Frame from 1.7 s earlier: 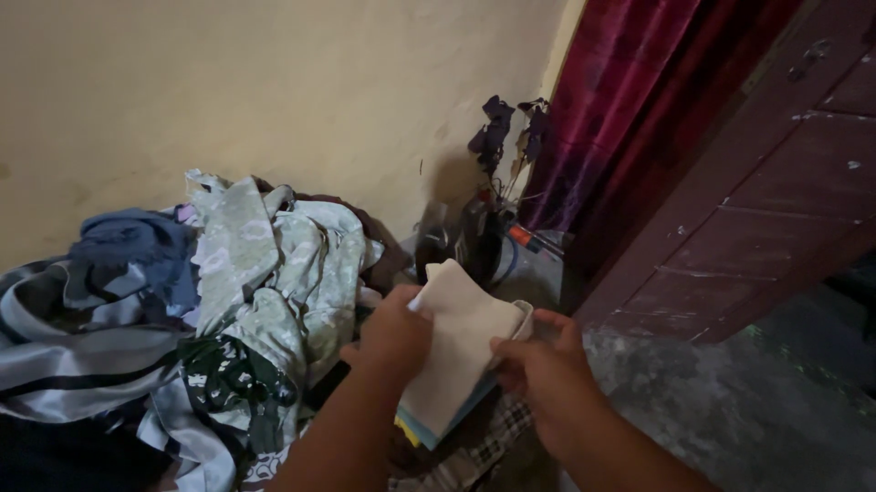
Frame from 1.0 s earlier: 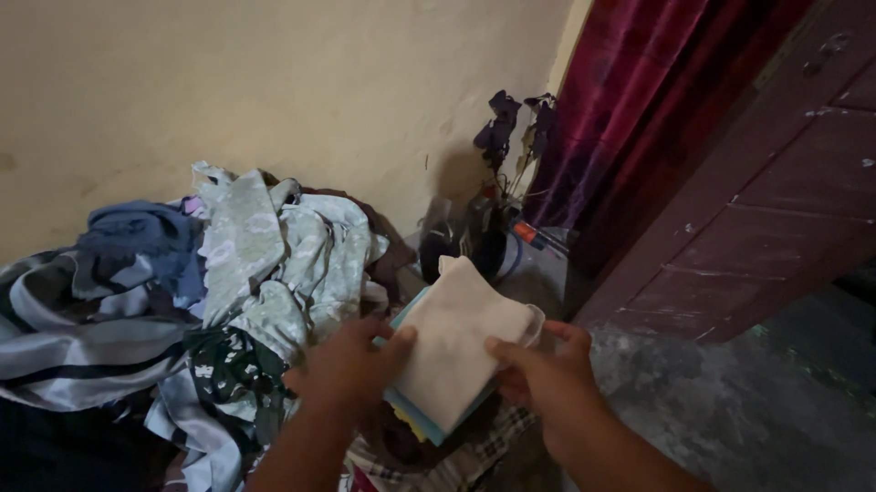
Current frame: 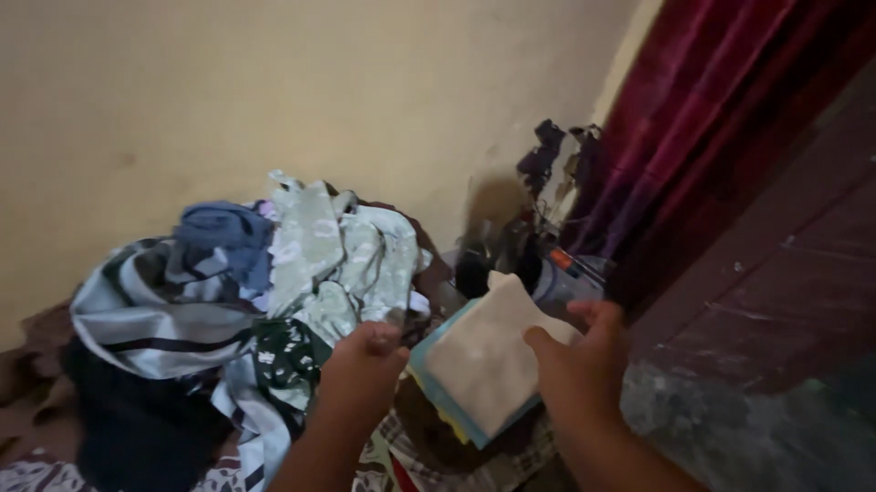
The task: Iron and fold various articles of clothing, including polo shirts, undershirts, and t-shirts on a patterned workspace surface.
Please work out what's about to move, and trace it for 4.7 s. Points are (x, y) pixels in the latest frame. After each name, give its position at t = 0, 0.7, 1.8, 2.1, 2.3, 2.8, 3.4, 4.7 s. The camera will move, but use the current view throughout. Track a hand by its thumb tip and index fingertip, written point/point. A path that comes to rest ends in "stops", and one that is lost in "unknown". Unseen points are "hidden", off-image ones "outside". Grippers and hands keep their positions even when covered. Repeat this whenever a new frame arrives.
folded cream undershirt: (493, 355) (488, 326) stops
grey garment with black stripes: (157, 314) (157, 314) (237, 301) (278, 335) (286, 343) (306, 341) (199, 360) (199, 360)
black garment: (144, 426) (144, 426) (144, 426) (144, 426) (153, 344) (115, 364) (133, 394) outside
left hand: (405, 353)/(395, 340) (254, 372)/(233, 362) (287, 308)/(303, 312) (231, 361)/(212, 341) (227, 364)/(228, 366) (135, 320)/(183, 330) (199, 420)/(190, 355) outside/(11, 332)
right hand: (528, 329)/(578, 309) (371, 340)/(389, 319) (304, 328)/(316, 319) (339, 339)/(363, 353) (334, 369)/(351, 382) (346, 375)/(366, 350) (257, 306)/(252, 317) (121, 276)/(182, 219)

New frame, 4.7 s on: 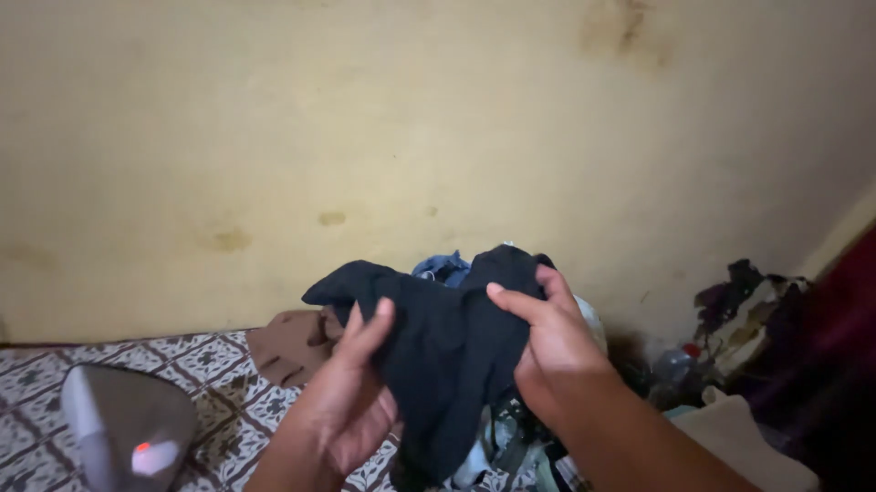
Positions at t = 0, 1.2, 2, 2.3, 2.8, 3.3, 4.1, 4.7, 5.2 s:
black garment: (438, 348) outside outside outside outside outside outside outside outside
white electric iron: (130, 426) (130, 426) (130, 426) (130, 426) (130, 426) (67, 446) (150, 428) (213, 444) (362, 487)
left hand: (377, 294)/(402, 290) (59, 390)/(27, 365) outside outside outside outside outside (37, 453)/(40, 448) (176, 428)/(164, 443)
right hand: (500, 285)/(518, 262) outside/(132, 446) outside outside outside (78, 478)/(131, 455) (173, 474)/(193, 453) (236, 485)/(250, 470) outside

